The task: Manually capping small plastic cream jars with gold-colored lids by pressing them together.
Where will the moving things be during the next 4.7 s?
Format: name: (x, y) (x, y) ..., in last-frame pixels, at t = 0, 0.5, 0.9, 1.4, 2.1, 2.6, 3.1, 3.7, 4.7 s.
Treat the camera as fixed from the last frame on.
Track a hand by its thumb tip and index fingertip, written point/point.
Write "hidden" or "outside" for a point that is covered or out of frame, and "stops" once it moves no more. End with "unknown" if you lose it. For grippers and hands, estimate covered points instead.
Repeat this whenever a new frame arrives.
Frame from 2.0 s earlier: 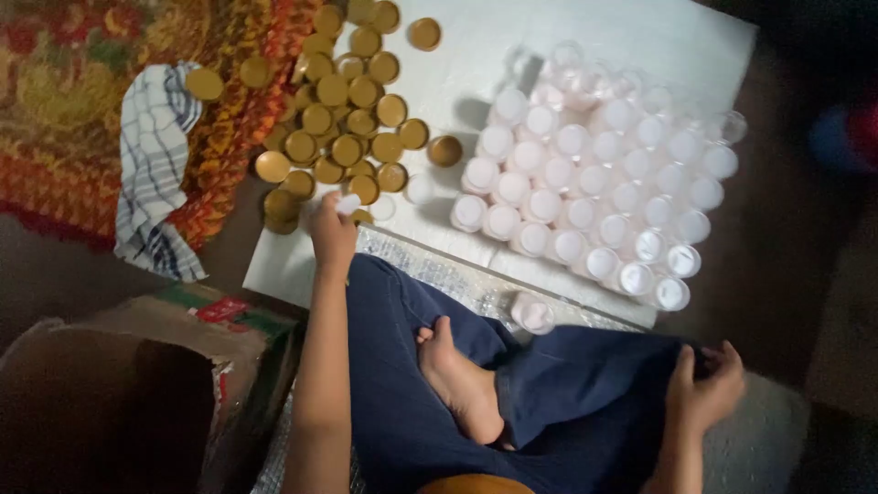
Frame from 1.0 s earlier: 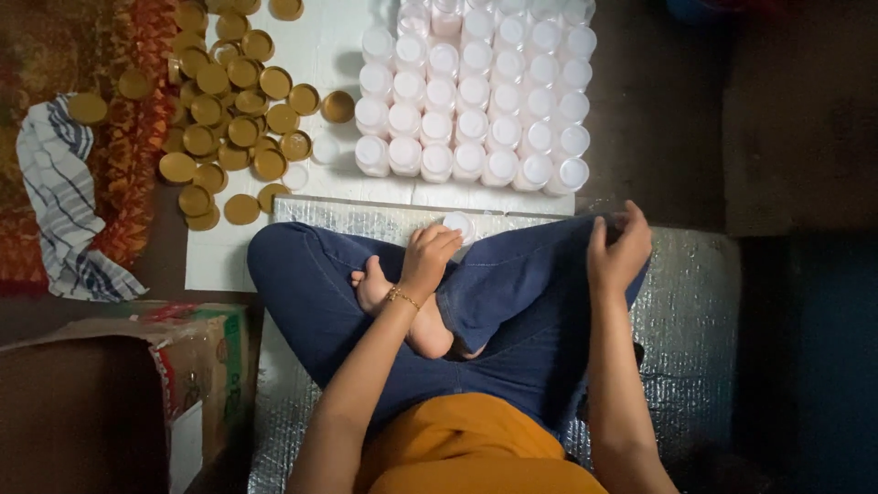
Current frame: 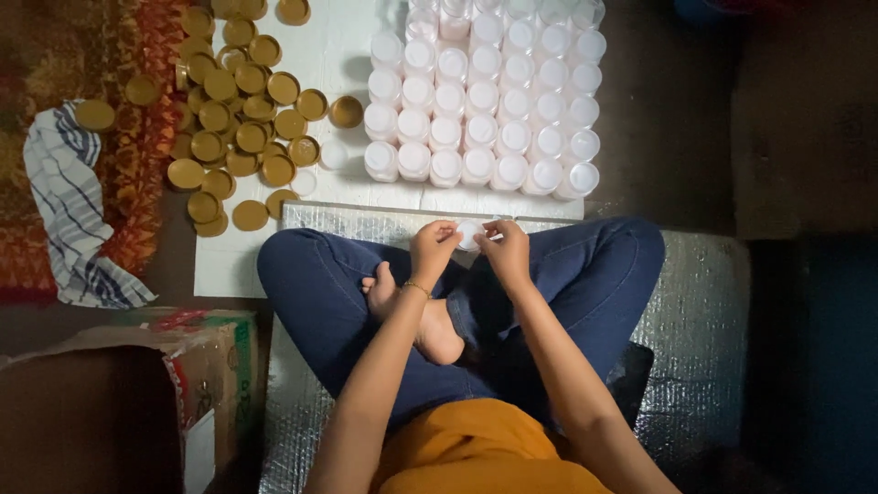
small translucent plastic jar: (468, 242) (466, 242) (465, 240) (463, 236) (462, 234) (475, 204) (463, 5) (464, 30) (418, 58)
white inner jar lid: (468, 232) (466, 234) (466, 234) (466, 233) (466, 230) (482, 203) (467, 2) (467, 27) (417, 55)
small translucent plastic jar: (456, 16) (456, 16) (456, 16) (456, 16) (456, 16) (456, 16) (456, 16) (456, 16) (423, 7)
left hand: (461, 237)/(455, 226) (456, 236)/(453, 227) (456, 231)/(443, 216) (383, 214)/(380, 210) (380, 211)/(377, 207) (351, 183)/(345, 182) (296, 174)/(309, 175) stops
right hand: (475, 238)/(485, 228) (477, 234)/(484, 231) (477, 231)/(483, 224) (453, 245)/(480, 219) (460, 251)/(455, 209) (479, 226)/(481, 160) (458, 27)/outside (460, 47)/outside (421, 22)/outside

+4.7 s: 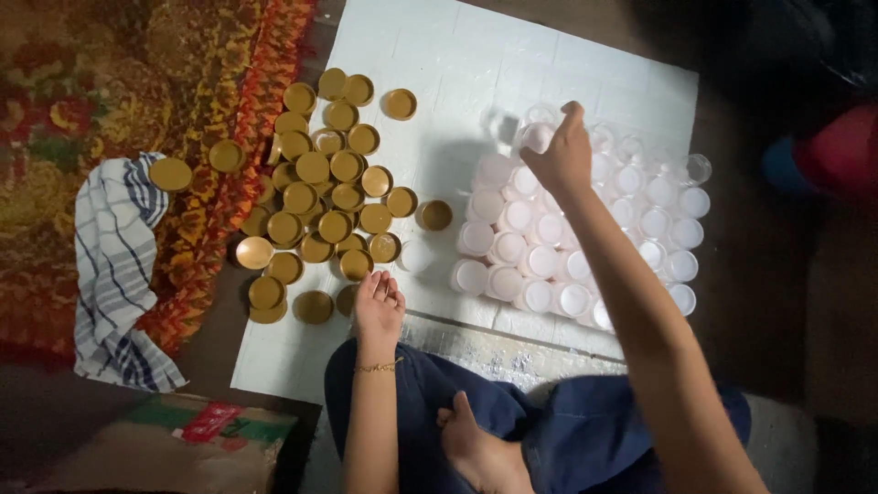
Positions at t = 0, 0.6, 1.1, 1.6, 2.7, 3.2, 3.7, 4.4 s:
small translucent plastic jar: (535, 140) (547, 370) (529, 366) (525, 389) (543, 386) stops
orange floral rug: (130, 165) (130, 165) (130, 165) (130, 165) (130, 165) (130, 165) (130, 165) (55, 232)
left hand: (368, 270)/(377, 274) (350, 268)/(362, 267) (443, 327)/(450, 316) (442, 340)/(458, 328) (387, 286)/(354, 244) (274, 252)/(263, 267) (319, 261)/(302, 247) (188, 229)/(163, 208)
right hand: (529, 152)/(566, 112) (541, 388)/(576, 344) (514, 410)/(537, 353) (524, 429)/(523, 398) (745, 425)/(764, 416) (493, 429)/(475, 409) (469, 435)/(458, 422) (482, 402)/(468, 425)

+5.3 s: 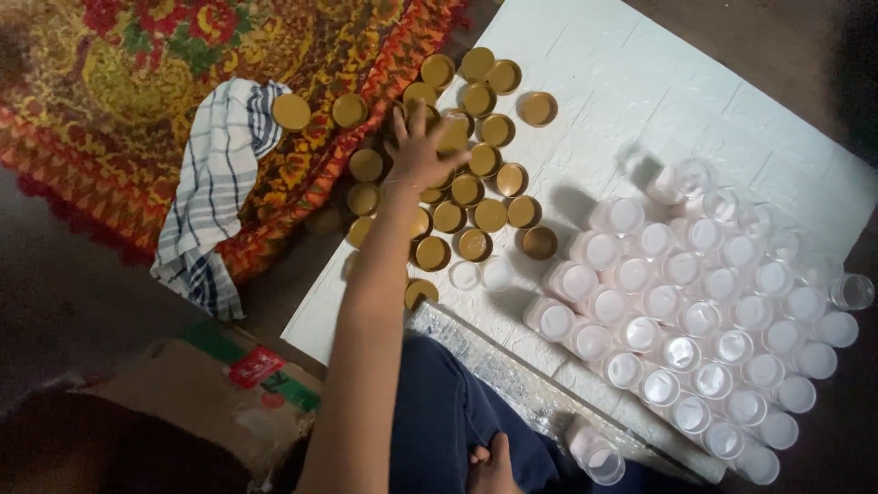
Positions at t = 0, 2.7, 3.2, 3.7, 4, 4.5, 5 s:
white inner jar lid: hidden hidden hidden hidden hidden (453, 297) (584, 425)
gold lid: (291, 111) (273, 117) (377, 109) hidden hidden hidden hidden
gold lid: (350, 111) (305, 107) hidden hidden hidden hidden hidden
left hand: (470, 155)/(449, 115) (358, 121)/(324, 104) (377, 124)/(373, 102) (481, 215)/(478, 194) (463, 267)/(470, 255) (461, 274)/(443, 272) (597, 439)/(589, 410)

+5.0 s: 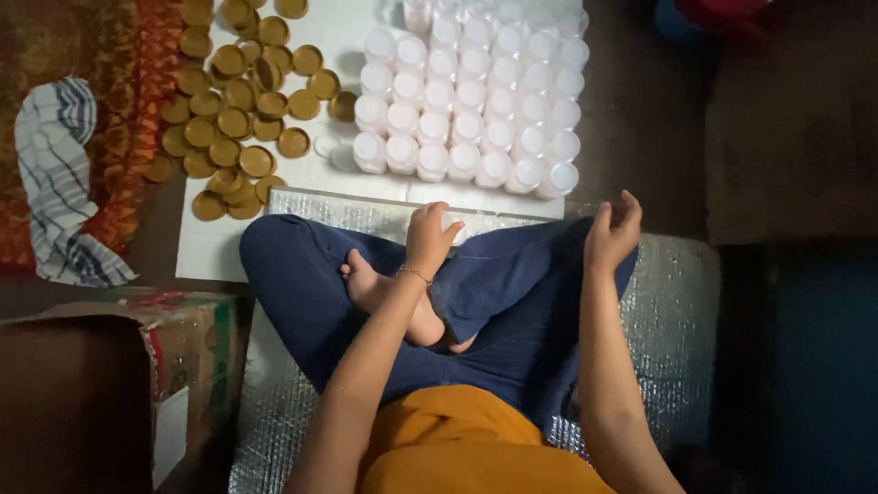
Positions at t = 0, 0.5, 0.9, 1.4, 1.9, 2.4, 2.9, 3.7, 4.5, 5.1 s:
small translucent plastic jar: (451, 228) (446, 230) (450, 229) (453, 231) (454, 233) (453, 234) (455, 234) (452, 230) (434, 27) outside
white inner jar lid: (450, 221) (446, 225) (450, 221) (452, 223) (454, 224) (453, 226) (455, 227) (452, 223) (438, 21) outside
left hand: (463, 225)/(449, 208) (448, 224)/(436, 209) (446, 226)/(438, 217) (448, 223)/(443, 217) (448, 226)/(444, 219) (449, 222)/(441, 226) (444, 228)/(442, 224) (444, 225)/(442, 222) (251, 173)/(278, 162) (250, 168)/(279, 158)
right hand: (607, 206)/(624, 193) (517, 217)/(522, 207) (451, 229)/(463, 215) (458, 226)/(466, 219) (460, 227)/(467, 219) (460, 228)/(464, 221) (460, 224)/(462, 216) (457, 237)/(461, 214) (436, 60)/(446, 18) (411, 25)/outside

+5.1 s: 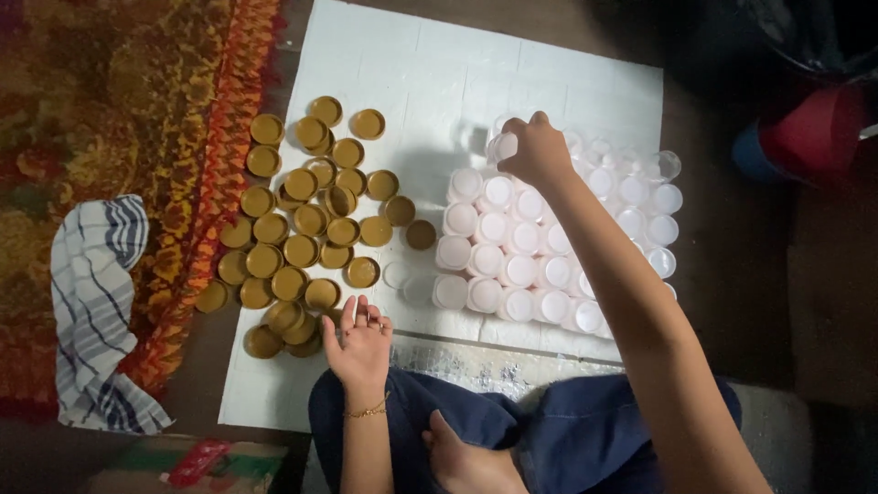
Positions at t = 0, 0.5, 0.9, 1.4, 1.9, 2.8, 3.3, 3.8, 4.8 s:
small translucent plastic jar: (505, 126) (505, 126) (505, 126) (505, 121) (500, 121) (525, 373) (527, 373) (521, 372) (512, 377)
white inner jar lid: (417, 290) (417, 290) (417, 290) (417, 290) (417, 290) (408, 285) (394, 291) (505, 372) (519, 369)
left hand: (322, 315)/(351, 298) (326, 312)/(352, 296) (325, 311)/(351, 297) (328, 312)/(352, 295) (328, 313)/(352, 295) (413, 285)/(401, 281) (387, 295)/(380, 288) (495, 373)/(489, 359) (506, 371)/(497, 364)
right hand: (504, 167)/(508, 134) (496, 168)/(498, 142) (500, 156)/(510, 131) (494, 134)/(521, 111) (493, 131)/(514, 103) (520, 394)/(528, 356) (528, 393)/(548, 354) (539, 369)/(543, 353) (527, 376)/(535, 360)

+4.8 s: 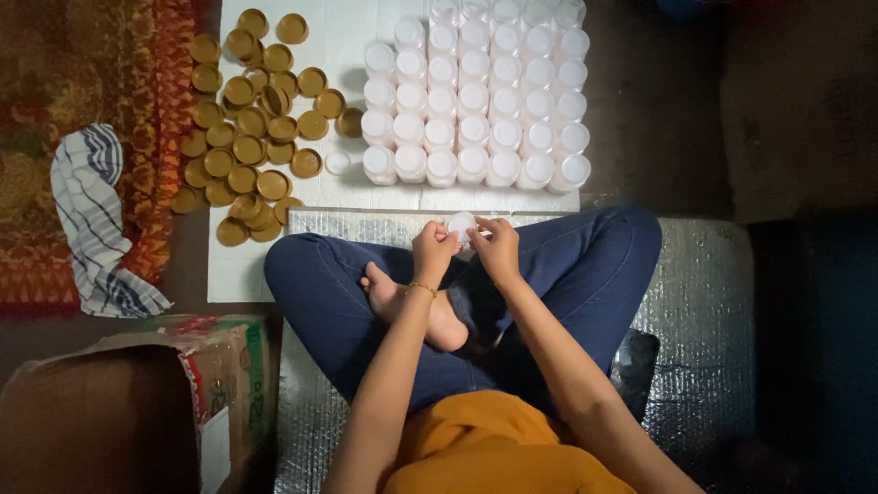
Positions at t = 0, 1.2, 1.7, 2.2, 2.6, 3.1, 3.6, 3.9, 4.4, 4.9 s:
small translucent plastic jar: (462, 240) (468, 238) (467, 237) (465, 234) (490, 216) (396, 3) (402, 32) (403, 33) (417, 37) (417, 37)
white inner jar lid: (461, 226) (466, 228) (465, 231) (462, 229) (438, 136) outside (402, 25) (403, 27) (418, 30) (418, 30)
gold lid: (350, 122) (350, 122) (350, 122) (350, 122) (350, 122) (350, 122) (350, 122) (350, 122) (352, 119) (330, 154)
left hand: (455, 235)/(448, 233) (455, 237)/(456, 223) (452, 228)/(454, 226) (452, 224)/(455, 225) (390, 189)/(388, 174) (292, 179)/(308, 172) (287, 173)/(301, 164) (286, 175)/(301, 166) (290, 176)/(308, 170) (295, 182)/(307, 174)
right hand: (470, 231)/(477, 219) (476, 227)/(479, 222) (472, 222)/(479, 219) (468, 242)/(471, 217) (480, 228)/(478, 201) (396, 16)/outside (385, 32)/(393, 10) (383, 38)/(399, 16) (342, 143)/(333, 84) (303, 103)/(311, 98)

